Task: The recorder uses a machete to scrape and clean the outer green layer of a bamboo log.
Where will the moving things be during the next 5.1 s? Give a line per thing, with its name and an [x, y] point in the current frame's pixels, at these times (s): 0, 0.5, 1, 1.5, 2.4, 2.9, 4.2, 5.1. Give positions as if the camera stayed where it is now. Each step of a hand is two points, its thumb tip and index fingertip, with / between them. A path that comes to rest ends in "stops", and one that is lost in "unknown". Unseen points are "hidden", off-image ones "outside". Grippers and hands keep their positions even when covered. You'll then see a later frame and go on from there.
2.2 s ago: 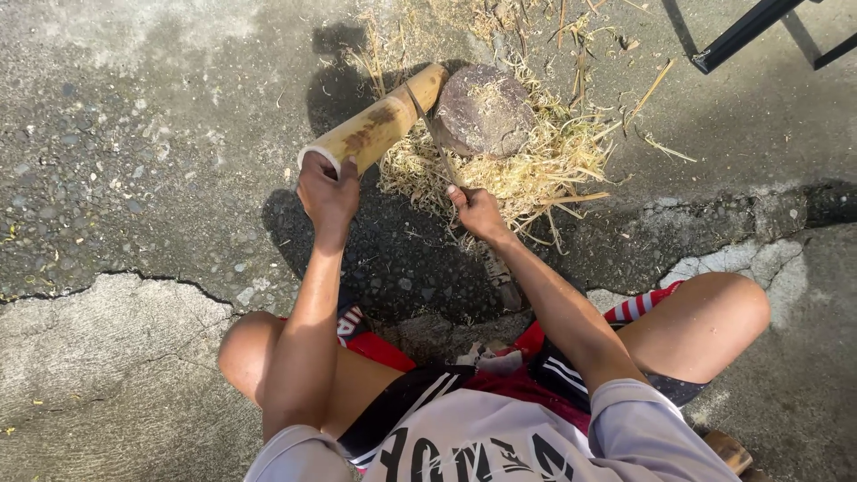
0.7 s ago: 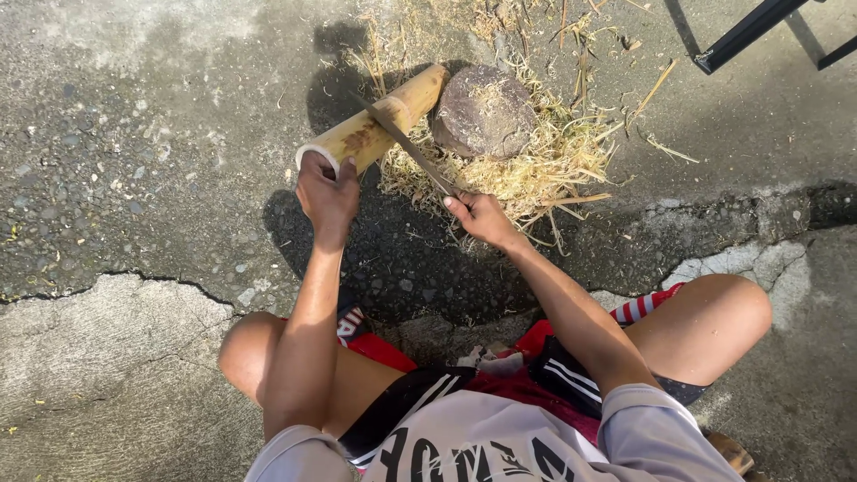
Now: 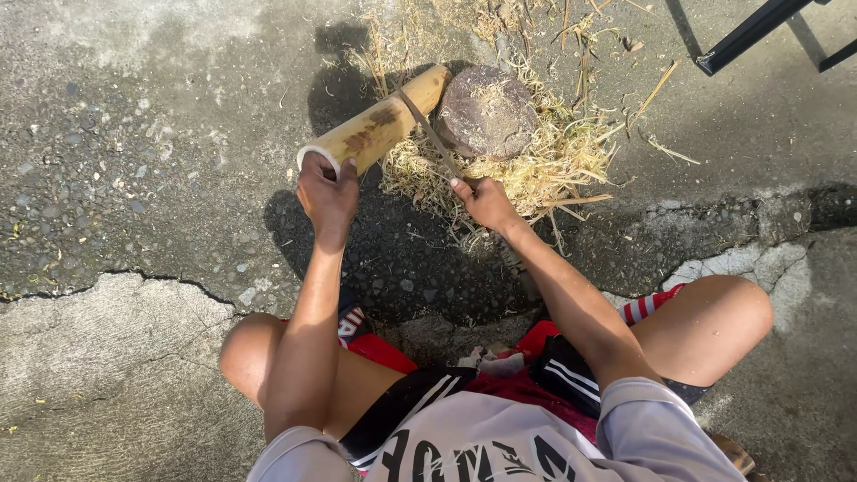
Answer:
yellow bamboo log: [379, 125] [379, 124] [378, 120] [380, 126] [377, 127] [376, 125] [374, 125] [398, 169]
machete with wrapped handle: [447, 161] [438, 170] [429, 166] [437, 172] [431, 175] [429, 172] [436, 166] [507, 215]
left hand: [347, 162]/[336, 170] [346, 160]/[336, 169] [348, 158]/[338, 167] [344, 155]/[335, 170] [346, 158]/[335, 168] [339, 156]/[331, 172] [322, 160]/[325, 183] [379, 264]/[383, 276]
right hand: [449, 188]/[457, 201] [448, 196]/[451, 192] [447, 198]/[451, 200] [447, 199]/[452, 202] [441, 201]/[449, 213] [437, 197]/[445, 205] [437, 197]/[449, 198] [509, 224]/[499, 233]

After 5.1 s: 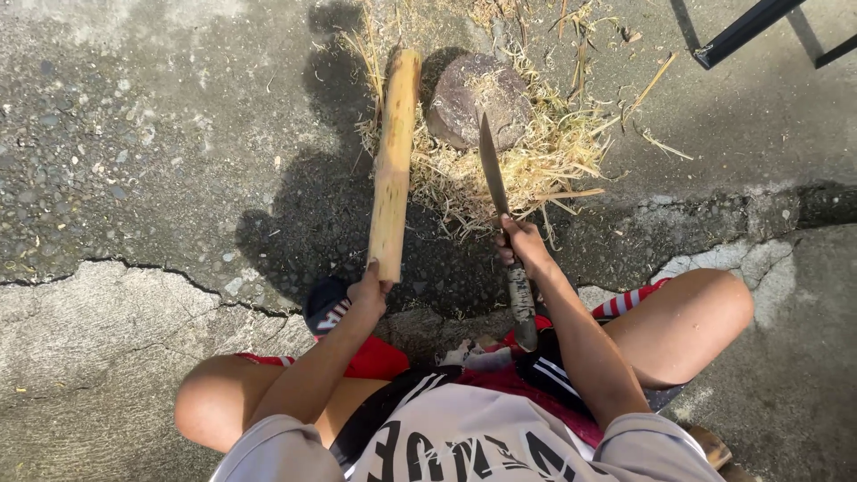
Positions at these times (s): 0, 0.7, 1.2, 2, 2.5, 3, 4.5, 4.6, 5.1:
yellow bamboo log: [394, 163] [398, 171] [390, 151] [365, 71] [357, 98] [353, 99] [384, 123] stops
machete with wrapped handle: [502, 210] [511, 221] [509, 226] [507, 221] [505, 228] [500, 223] [459, 198] [469, 183] [471, 186]
left hand: [375, 260]/[379, 271] [422, 198]/[377, 180] [409, 180]/[389, 179] [396, 77]/[360, 56] [228, 82]/[170, 64] [261, 110]/[179, 93] [313, 173]/[242, 124] stops
right hand: [504, 219]/[494, 228] [521, 219]/[501, 230] [516, 220]/[497, 232] [516, 211]/[494, 226] [509, 218]/[491, 222] [505, 212]/[486, 224] [464, 219]/[466, 214] [465, 222]/[466, 224] [469, 215]/[473, 204]

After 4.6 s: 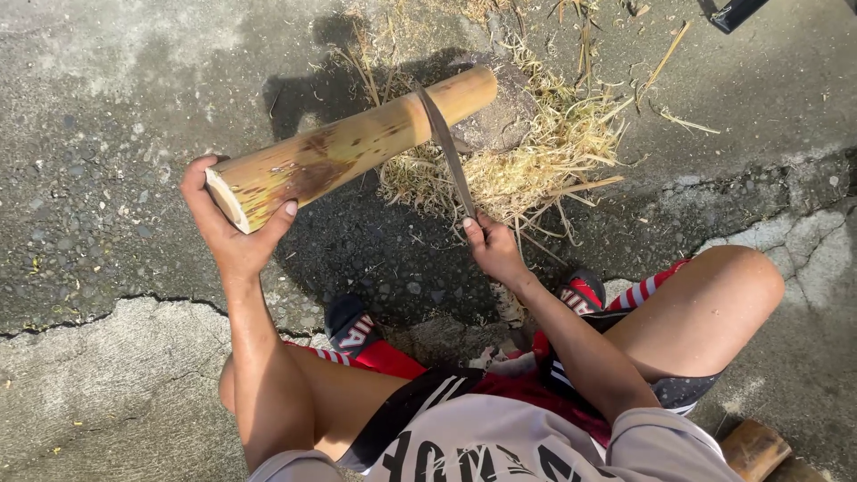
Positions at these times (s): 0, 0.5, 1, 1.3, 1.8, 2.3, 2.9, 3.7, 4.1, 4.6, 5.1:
machete with wrapped handle: [462, 187] [463, 191] [453, 199] [459, 195] [454, 200] [451, 201] [455, 192] [469, 187] [456, 195] [465, 191] [469, 189]
left hand: [293, 203]/[214, 167] [293, 207]/[216, 168] [297, 210]/[223, 171] [297, 211]/[226, 169] [300, 213]/[230, 171] [300, 208]/[228, 171] [294, 203]/[223, 172] [295, 206]/[224, 168] [307, 226]/[231, 173] [304, 230]/[236, 173] [299, 222]/[236, 184]
right hand: [461, 229]/[465, 229] [463, 221]/[469, 208] [464, 224]/[466, 207] [466, 221]/[470, 208] [465, 226]/[465, 217] [463, 224]/[467, 204] [458, 217]/[460, 203] [468, 213]/[470, 204] [469, 220]/[473, 208] [471, 222]/[475, 207] [473, 225]/[475, 215]

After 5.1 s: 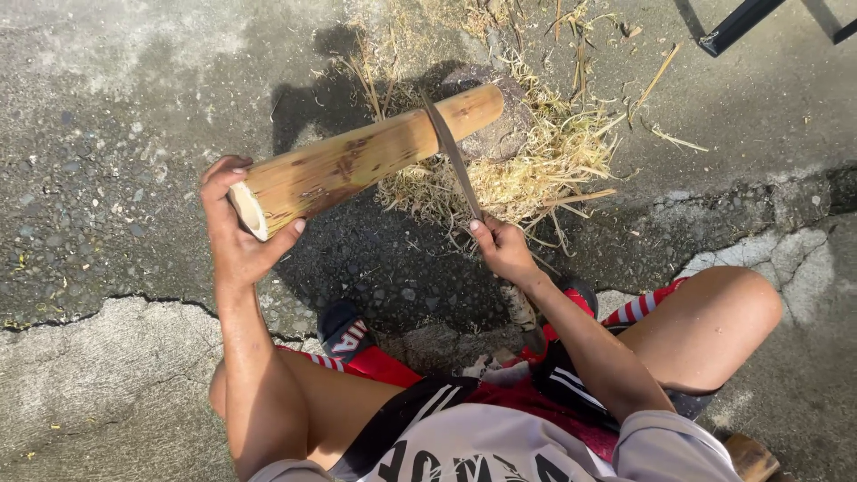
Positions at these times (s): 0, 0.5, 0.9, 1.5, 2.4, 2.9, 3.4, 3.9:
machete with wrapped handle: [469, 193] [471, 190] [459, 204] [475, 189] [466, 193] [481, 191] [467, 201] [459, 208]
left hand: [303, 218]/[241, 177] [305, 222]/[258, 183] [305, 226]/[266, 191] [305, 218]/[263, 182] [298, 210]/[252, 175] [298, 212]/[240, 165] [316, 234]/[271, 188] [315, 241]/[275, 194]
right hand: [472, 228]/[474, 219] [476, 227]/[477, 238] [475, 231]/[475, 229] [475, 221]/[476, 213] [474, 221]/[474, 215] [474, 217]/[474, 224] stops

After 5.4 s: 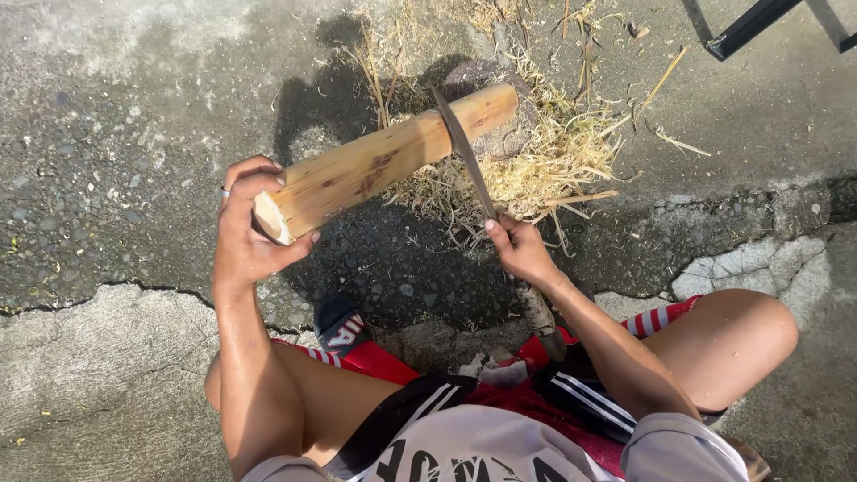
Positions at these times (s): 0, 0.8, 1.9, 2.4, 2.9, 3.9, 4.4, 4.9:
yellow bamboo log: [388, 155] [385, 143] [379, 150] [378, 151] [373, 151] [372, 147] stops
machete with wrapped handle: [483, 194] [467, 210] [453, 215] [458, 206] [465, 206] [462, 201] [475, 191] [466, 194]
left hand: [317, 232]/[282, 184] [324, 207]/[274, 175] [276, 186]/[248, 180] [274, 187]/[244, 182] [267, 186]/[240, 180] [272, 184]/[232, 170] [275, 184]/[234, 173] [274, 183]/[228, 170]
right hand: [488, 229]/[489, 233] [472, 231]/[482, 210] [468, 233]/[470, 201] [466, 229]/[469, 196] [468, 231]/[473, 201] [464, 228]/[469, 196] [470, 225]/[478, 195] [468, 225]/[471, 194]

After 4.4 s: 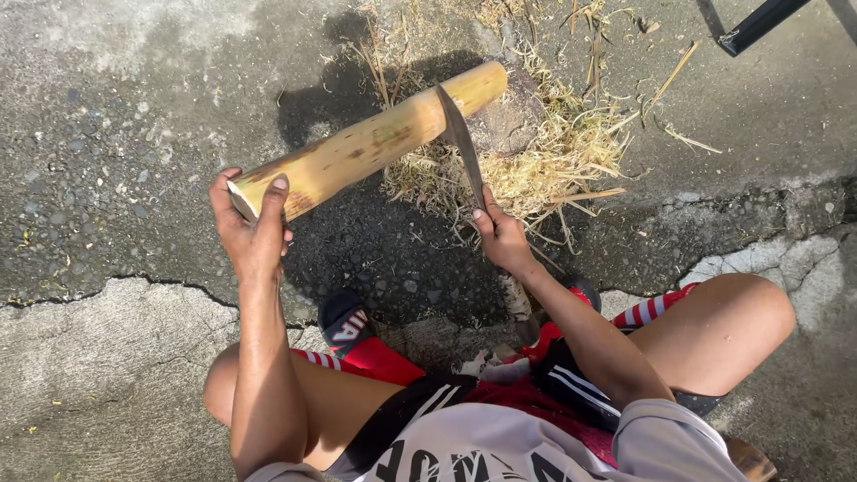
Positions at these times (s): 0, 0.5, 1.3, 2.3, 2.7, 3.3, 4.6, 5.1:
machete with wrapped handle: [477, 189] [468, 192] [461, 195] [457, 206] [463, 188] [468, 182] [458, 191] [449, 208]
left hand: [278, 182]/[239, 171] [277, 181]/[232, 168] [265, 178]/[227, 167] [272, 176]/[225, 160] [270, 175]/[224, 162] [271, 176]/[224, 162] [272, 178]/[229, 165] [274, 174]/[236, 164]
right hand: [472, 223]/[480, 193] [470, 222]/[473, 192] [468, 225]/[471, 194] [469, 224]/[471, 193] [462, 223]/[464, 193] [468, 217]/[474, 189] [464, 221]/[465, 190] [462, 229]/[462, 197]

